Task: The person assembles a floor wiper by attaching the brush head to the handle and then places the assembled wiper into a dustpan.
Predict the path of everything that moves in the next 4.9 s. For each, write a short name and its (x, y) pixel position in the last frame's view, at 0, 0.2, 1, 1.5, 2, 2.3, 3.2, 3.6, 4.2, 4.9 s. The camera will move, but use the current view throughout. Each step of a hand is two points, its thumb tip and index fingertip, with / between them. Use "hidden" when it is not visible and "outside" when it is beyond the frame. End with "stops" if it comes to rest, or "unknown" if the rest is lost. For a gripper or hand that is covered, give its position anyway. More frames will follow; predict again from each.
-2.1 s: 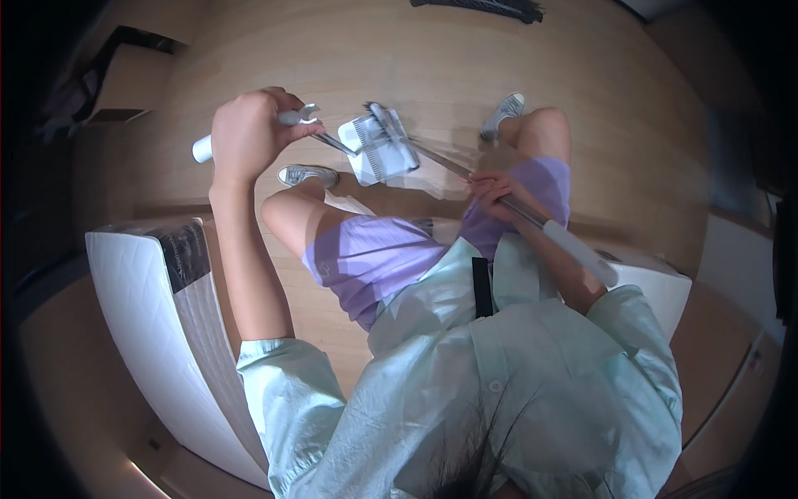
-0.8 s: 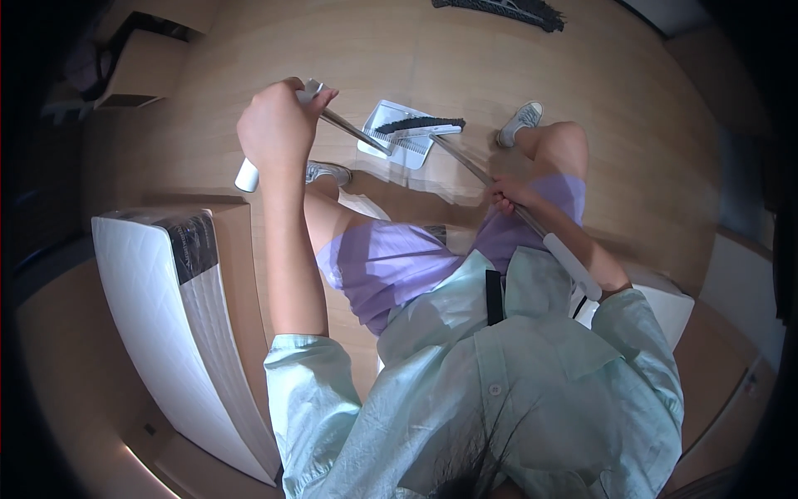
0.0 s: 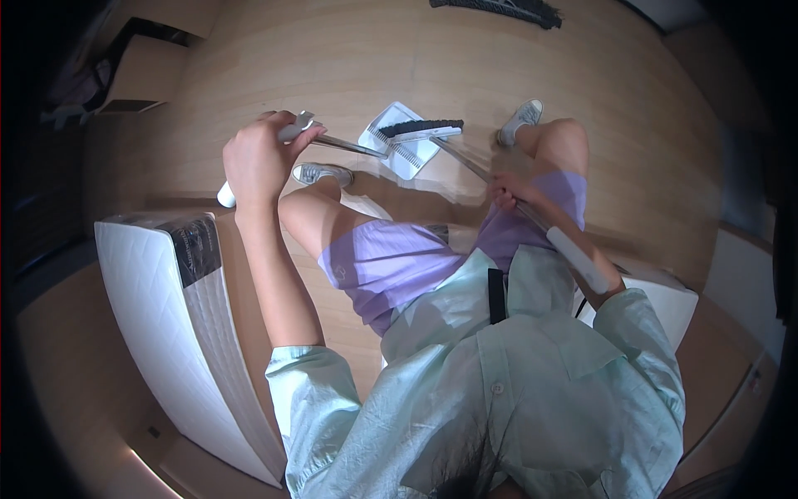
white broom with metal handle: (474, 167) (470, 168) (448, 166) (458, 133) (489, 105) (485, 119) (489, 129) (478, 155) (463, 156) (466, 149)
white long-handled dustpan: (397, 146) (390, 151) (386, 133) (384, 83) (423, 113) (403, 122) (414, 128) (367, 136) (371, 141) (384, 130)
left hand: (317, 133)/(286, 129) (294, 150)/(266, 143) (249, 187)/(229, 184) (304, 199)/(283, 202) (353, 195)/(321, 196) (346, 194)/(319, 192) (318, 162)/(289, 159) (327, 140)/(304, 144) (353, 104)/(328, 108) (338, 101)/(313, 105)
right hand: (483, 189)/(494, 189) (486, 179)/(498, 180) (456, 202)/(451, 190) (466, 177)/(466, 151) (494, 151)/(500, 121) (494, 161)/(497, 129) (499, 148)/(508, 155) (507, 158)/(515, 164) (469, 168)/(476, 170) (470, 158)/(474, 162)

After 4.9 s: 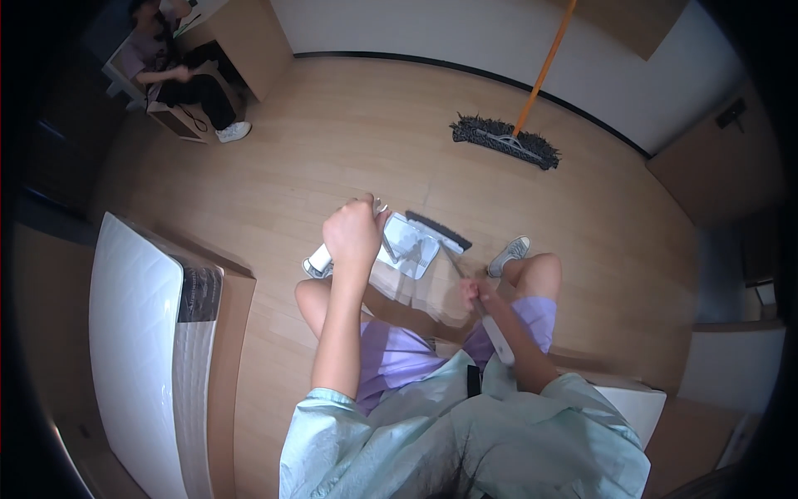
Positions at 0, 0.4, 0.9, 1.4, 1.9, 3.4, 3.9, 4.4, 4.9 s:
white broom with metal handle: (460, 273) (482, 273) (451, 227) (463, 198) (444, 241) (452, 217) (419, 272) (427, 209) (431, 265)
right hand: (462, 281)/(465, 285) (500, 284)/(510, 292) (463, 220)/(443, 213) (464, 194)/(468, 198) (456, 232)/(455, 236) (457, 208)/(454, 215) (411, 267)/(411, 272) (429, 195)/(429, 205) (435, 269)/(434, 269)

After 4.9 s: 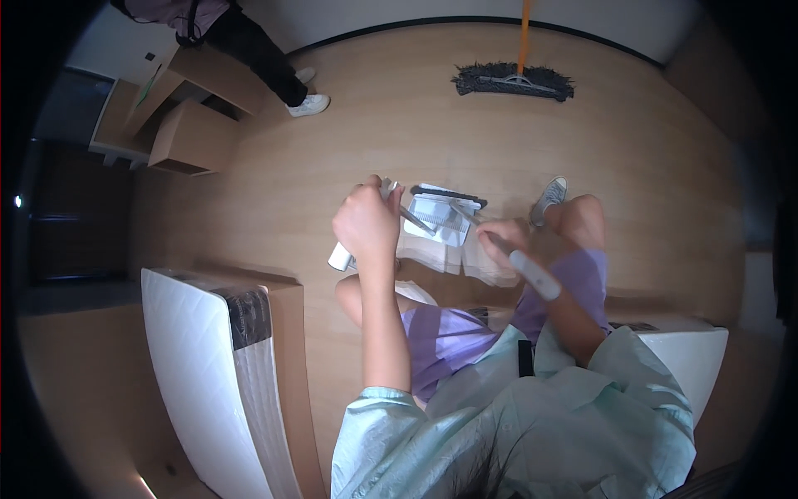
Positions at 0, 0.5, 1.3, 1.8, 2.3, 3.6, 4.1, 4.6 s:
white broom with metal handle: (480, 227) (492, 153) (483, 215) (493, 152) (496, 182) (486, 221) (538, 201) (508, 191)
white long-handled dustpan: (436, 218) (447, 215) (442, 214) (445, 212) (453, 204) (451, 212) (459, 219) (459, 232)
left hand: (401, 190)/(381, 191) (407, 189)/(385, 187) (402, 190)/(381, 187) (405, 190)/(381, 188) (409, 186)/(389, 184) (410, 187)/(384, 186) (386, 231)/(360, 227) (424, 233)/(399, 227)
right hand: (485, 230)/(484, 230) (504, 150)/(502, 154) (478, 216)/(475, 215) (509, 121)/(505, 137) (502, 202)/(502, 204) (490, 234)/(490, 236) (582, 196)/(571, 201) (511, 207)/(512, 211)

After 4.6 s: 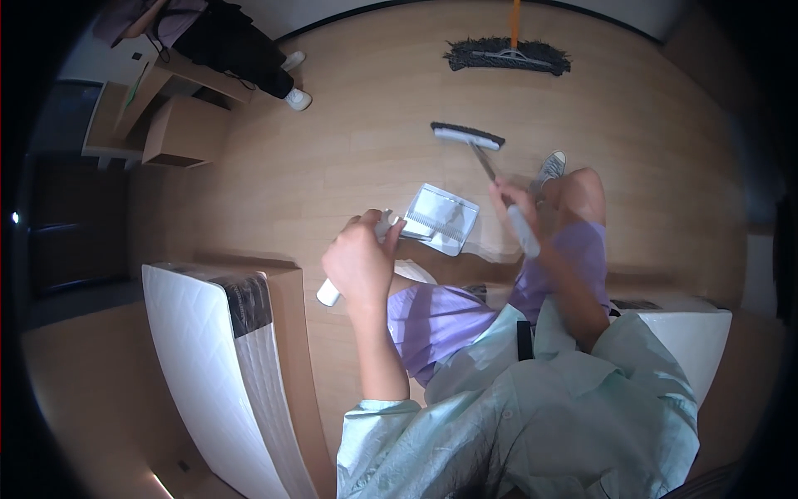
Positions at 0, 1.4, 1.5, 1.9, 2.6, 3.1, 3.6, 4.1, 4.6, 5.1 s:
white broom with metal handle: (490, 172) (475, 205) (486, 200) (506, 165) (512, 198) (486, 167) (491, 216) (524, 158) (497, 214) (525, 177)
white long-handled dustpan: (438, 221) (427, 216) (434, 216) (434, 220) (427, 228) (428, 243) (425, 243) (427, 230) (433, 206) (429, 216)
left hand: (402, 224)/(376, 219) (397, 216)/(374, 210) (404, 213)/(381, 208) (400, 210)/(373, 206) (401, 211)/(375, 206) (367, 233)/(340, 231) (372, 238)/(346, 233) (383, 221)/(355, 213) (400, 180)/(379, 174) (410, 178)/(387, 172)
right hand: (494, 188)/(495, 192) (484, 209)/(488, 218) (515, 190)/(511, 201) (527, 139)/(523, 163) (554, 175)/(550, 193) (506, 163)/(503, 175) (514, 189)/(518, 212) (575, 141)/(565, 172) (497, 216)/(496, 227) (559, 128)/(566, 159)

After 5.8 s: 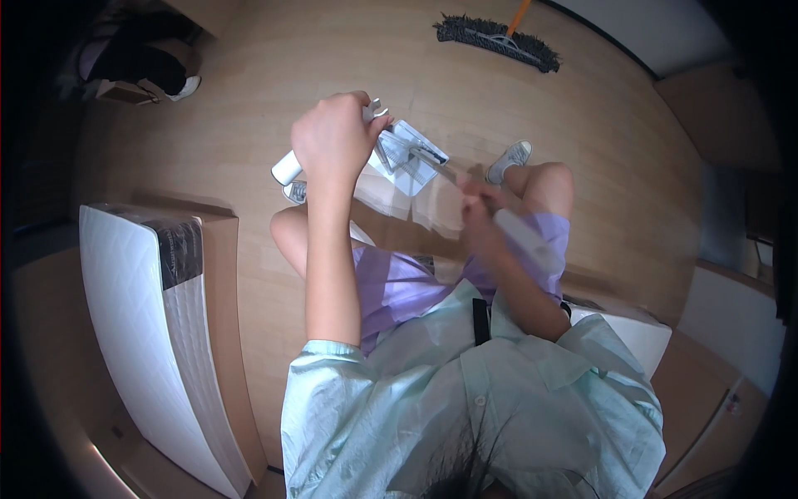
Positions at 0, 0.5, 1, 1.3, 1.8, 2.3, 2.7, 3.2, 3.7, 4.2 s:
white broom with metal handle: (459, 181) (516, 129) (454, 182) (491, 184) (473, 110) (490, 179) (517, 123) (469, 136) (505, 192) (520, 134)
white long-handled dustpan: (404, 162) (403, 161) (401, 161) (403, 158) (398, 160) (408, 153) (416, 155) (416, 152) (415, 160) (406, 179)
left hand: (389, 121)/(361, 109) (385, 120)/(359, 110) (390, 121)/(362, 108) (386, 123)/(362, 113) (385, 125)/(362, 114) (392, 125)/(367, 116) (385, 127)/(360, 115) (390, 124)/(362, 113) (382, 133)/(355, 128) (338, 165)/(303, 161)
right hand: (467, 177)/(470, 198) (569, 100)/(569, 130) (456, 188)/(465, 207) (542, 166)/(542, 189) (503, 101)/(497, 124) (533, 174)/(526, 203) (558, 99)/(552, 134) (484, 140)/(482, 162) (554, 175)/(549, 209) (562, 116)/(555, 151)

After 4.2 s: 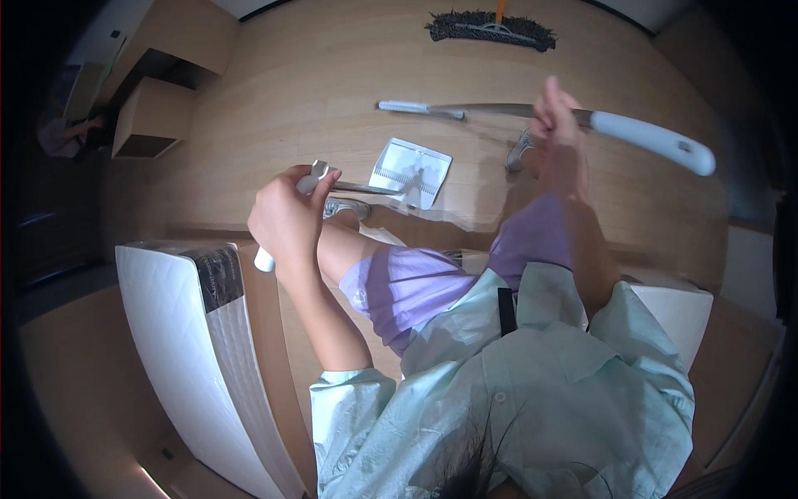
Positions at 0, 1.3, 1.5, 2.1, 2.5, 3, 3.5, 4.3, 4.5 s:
white broom with metal handle: (511, 110) (529, 126) (466, 103) (495, 195) (510, 204) (513, 222) (507, 202) (522, 199) (461, 129)
white long-handled dustpan: (409, 176) (416, 171) (424, 163) (413, 166) (421, 171) (440, 175) (442, 180) (432, 190) (422, 190)
left hand: (339, 174)/(307, 175) (338, 177)/(306, 177) (346, 180)/(311, 178) (372, 160)/(340, 162) (371, 166)/(339, 165) (394, 163)/(369, 164) (393, 157)/(369, 158) (390, 158)/(368, 164) (382, 164)/(361, 172)
right hand: (549, 82)/(552, 121) (581, 103)/(574, 142) (489, 95)/(488, 124) (512, 185)/(516, 222) (541, 191)/(542, 230) (543, 230)/(536, 258) (524, 192)/(521, 224) (559, 190)/(554, 215) (476, 117)/(480, 144)

